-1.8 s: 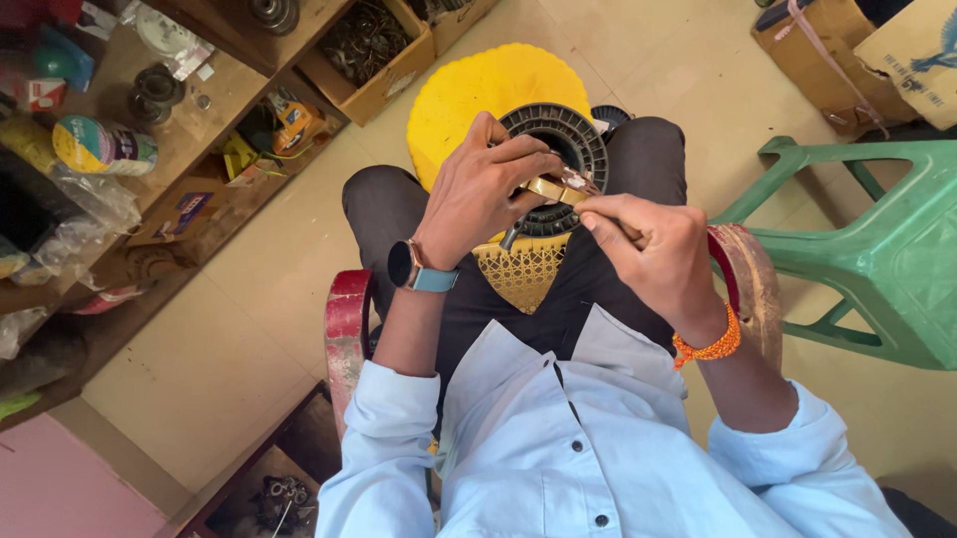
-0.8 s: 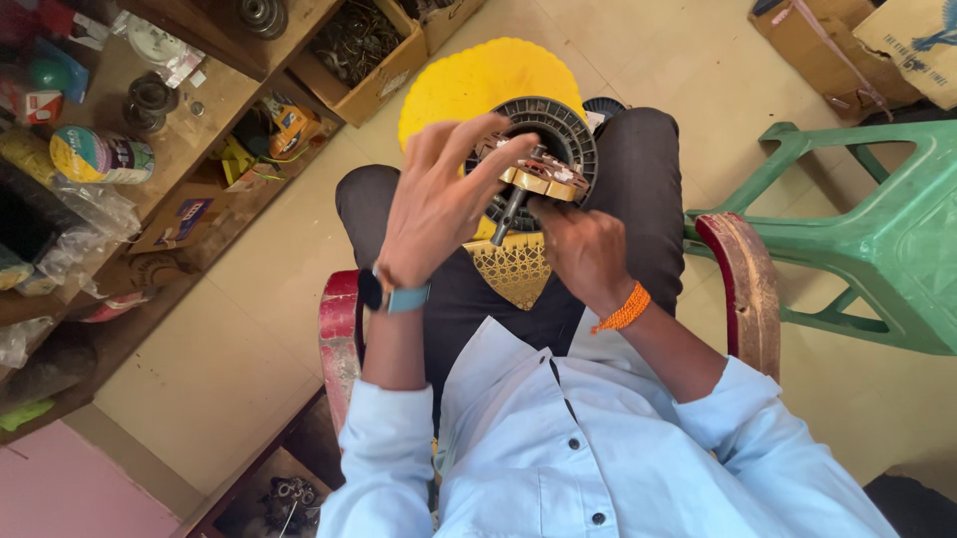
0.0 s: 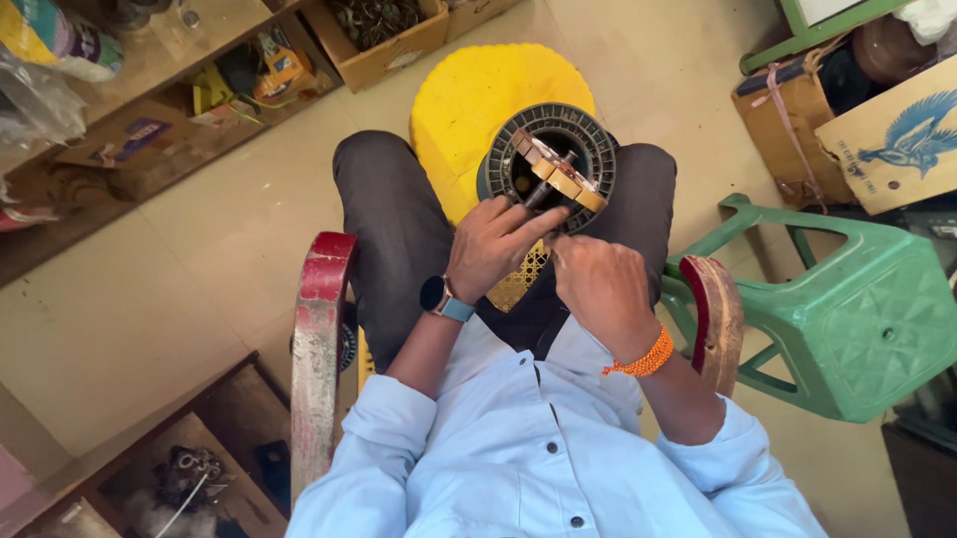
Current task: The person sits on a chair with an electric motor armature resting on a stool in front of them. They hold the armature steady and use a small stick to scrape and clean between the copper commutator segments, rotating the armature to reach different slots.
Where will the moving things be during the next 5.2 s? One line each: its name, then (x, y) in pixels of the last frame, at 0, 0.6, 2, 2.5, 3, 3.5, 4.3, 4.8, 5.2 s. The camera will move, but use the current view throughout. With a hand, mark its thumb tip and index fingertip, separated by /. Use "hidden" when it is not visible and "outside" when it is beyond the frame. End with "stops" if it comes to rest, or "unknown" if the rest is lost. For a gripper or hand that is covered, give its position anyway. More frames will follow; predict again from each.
left hand: (537, 232)/(554, 214) (542, 193)/(541, 187) (540, 193)/(563, 167) (512, 229)/(550, 203) (535, 199)/(533, 197) (549, 193)/(536, 192) (539, 199)/(563, 166) (519, 195)/(559, 165) (532, 218)/(534, 203)
right hand: (555, 250)/(552, 247) (584, 143)/(581, 136) (582, 221)/(589, 208) (540, 233)/(541, 225) (580, 159)/(581, 158) (593, 164)/(593, 165) (574, 218)/(579, 213) (536, 230)/(533, 217) (541, 257)/(541, 251)

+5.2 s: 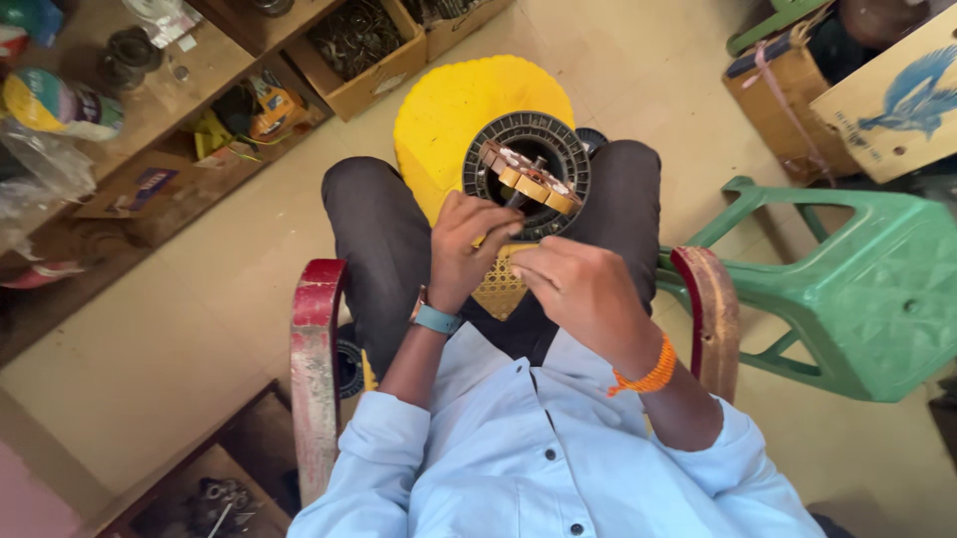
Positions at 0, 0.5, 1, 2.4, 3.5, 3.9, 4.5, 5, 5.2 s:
left hand: (514, 226)/(514, 210) (525, 195)/(520, 195) (528, 212)/(524, 189) (527, 203)/(544, 173) (522, 193)/(515, 202) (529, 196)/(515, 196) (534, 209)/(543, 172) (527, 201)/(542, 166) (502, 230)/(536, 202)
right hand: (523, 264)/(522, 257) (573, 137)/(574, 139) (595, 152)/(597, 150) (553, 229)/(550, 220) (549, 151)/(553, 154) (573, 151)/(576, 153) (579, 211)/(580, 207) (541, 235)/(533, 232) (529, 224)/(531, 221)

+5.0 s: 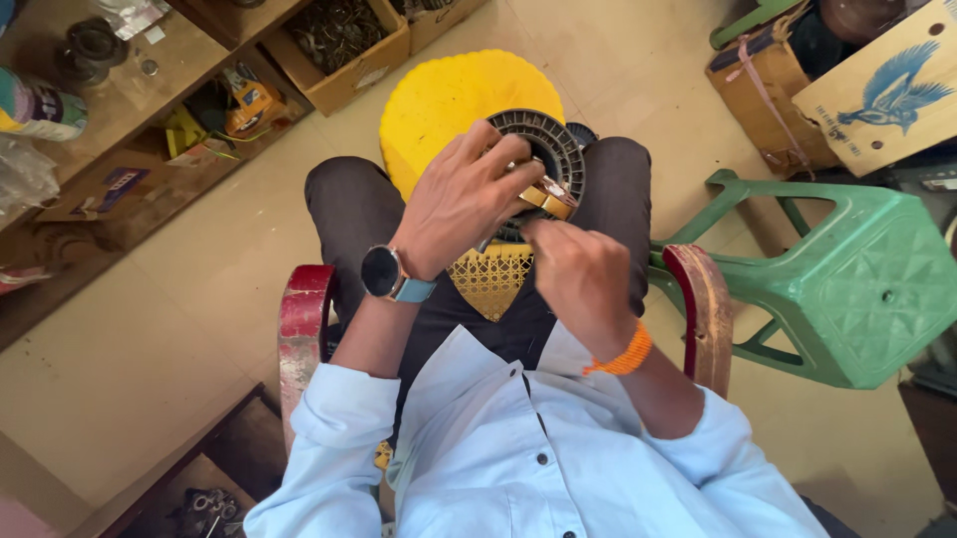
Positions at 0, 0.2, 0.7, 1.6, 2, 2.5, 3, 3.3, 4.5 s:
motor armature with copper windings and shaft: (535, 190) (525, 179) (519, 173) (523, 179) (526, 189) (525, 188) (524, 178) (519, 174) (522, 191)
left hand: (521, 204)/(537, 169) (497, 234)/(531, 206) (517, 218)/(509, 215) (514, 202)/(501, 186) (514, 205)/(530, 171) (512, 202)/(532, 169) (501, 252)/(512, 228) (507, 213)/(504, 217) (512, 208)/(531, 175)
right hand: (535, 238)/(528, 235) (522, 226)/(525, 223) (550, 203)/(547, 198) (561, 159)/(564, 153) (582, 190)/(582, 185) (535, 241)/(536, 241) (502, 271)/(503, 265) (556, 191)/(552, 188) (555, 226)/(557, 211)

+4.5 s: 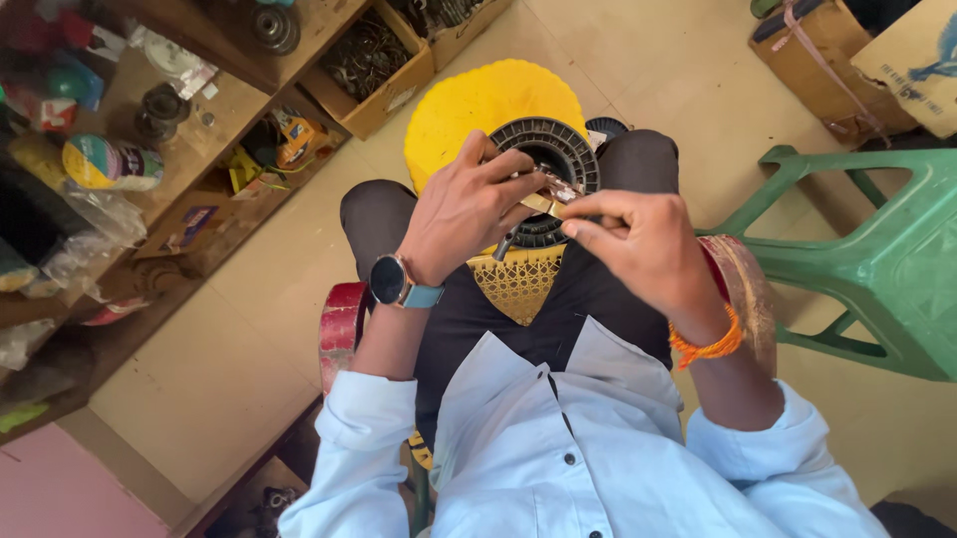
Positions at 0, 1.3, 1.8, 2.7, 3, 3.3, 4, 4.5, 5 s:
left hand: (529, 213)/(546, 180) (504, 201)/(542, 160) (522, 234)/(515, 223) (532, 216)/(523, 202) (532, 214)/(551, 176) (525, 218)/(542, 180) (524, 218)/(548, 177) (499, 255)/(531, 227) (538, 247)/(536, 238)
right hand: (573, 227)/(575, 212) (530, 245)/(519, 228) (545, 270)/(544, 259) (611, 154)/(610, 150) (620, 159)/(619, 156) (616, 212)/(612, 207) (563, 247)/(565, 243) (523, 260)/(524, 246) (532, 305)/(532, 292)

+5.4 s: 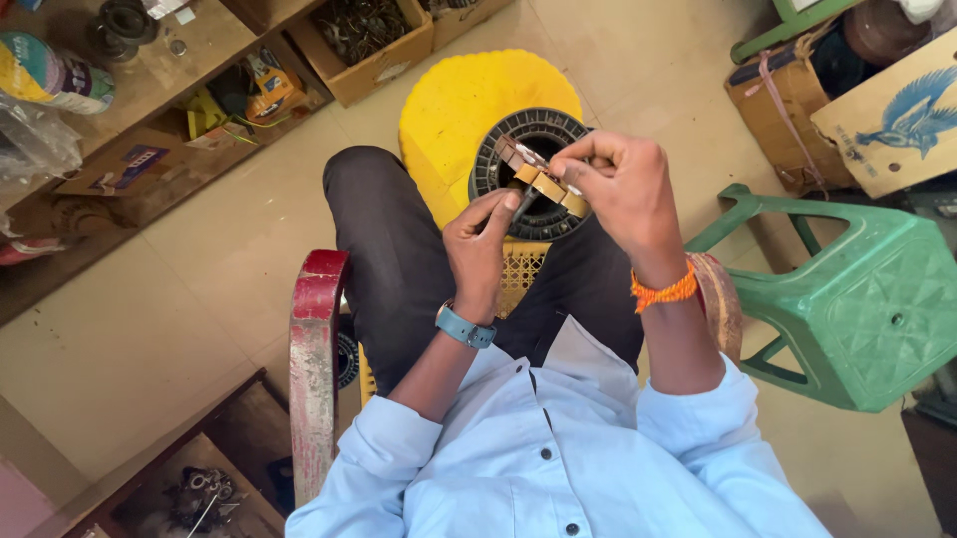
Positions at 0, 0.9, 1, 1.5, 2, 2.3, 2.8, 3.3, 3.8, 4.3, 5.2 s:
left hand: (515, 202)/(517, 194) (532, 194)/(520, 204) (534, 198)/(524, 198) (525, 203)/(552, 172) (529, 196)/(558, 166) (531, 198)/(558, 168) (532, 198)/(558, 171) (509, 244)/(538, 221) (522, 199)/(521, 202) (541, 191)/(525, 197) (522, 200)/(551, 171)
right hand: (563, 169)/(562, 170) (598, 150)/(599, 149) (609, 151)/(611, 150) (639, 200)/(637, 198) (568, 243)/(572, 239) (582, 237)/(586, 233) (577, 260)/(580, 254) (518, 251)/(521, 246) (565, 162)/(567, 163) (597, 155)/(597, 154) (570, 226)/(572, 218)

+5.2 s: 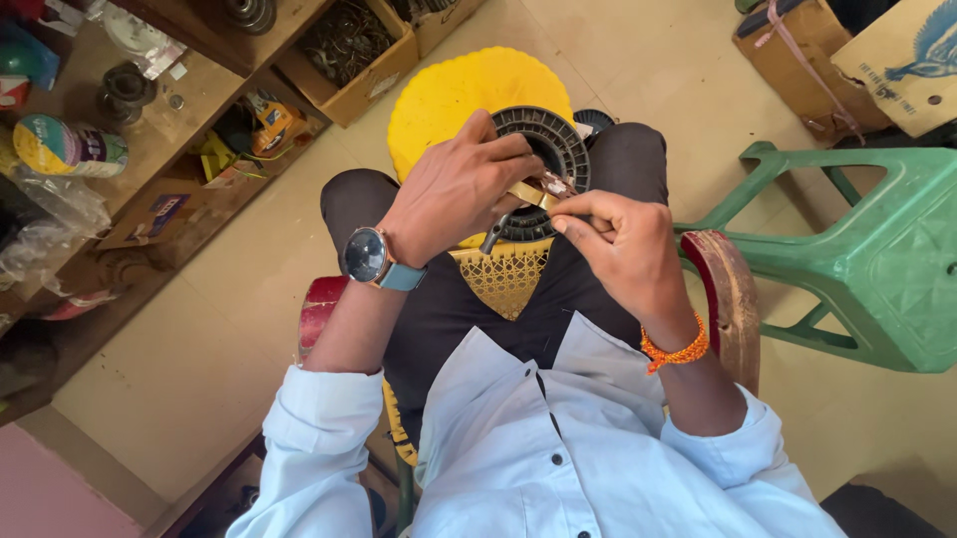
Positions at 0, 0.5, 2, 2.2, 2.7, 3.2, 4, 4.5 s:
motor armature with copper windings and shaft: (532, 188) (530, 188) (519, 171) (528, 172) (529, 175) (530, 189) (524, 177) (524, 177)
left hand: (510, 201)/(535, 167) (520, 201)/(541, 171) (500, 213)/(498, 214) (506, 200)/(503, 204) (519, 187)/(507, 189) (513, 208)/(533, 171) (500, 247)/(531, 218) (524, 232)/(519, 222)
right hand: (561, 221)/(563, 212) (572, 205)/(571, 196) (549, 200)/(548, 195) (546, 143)/(547, 142) (598, 144)/(600, 145) (599, 211)/(601, 209) (515, 245)/(519, 237) (514, 263)/(516, 255)

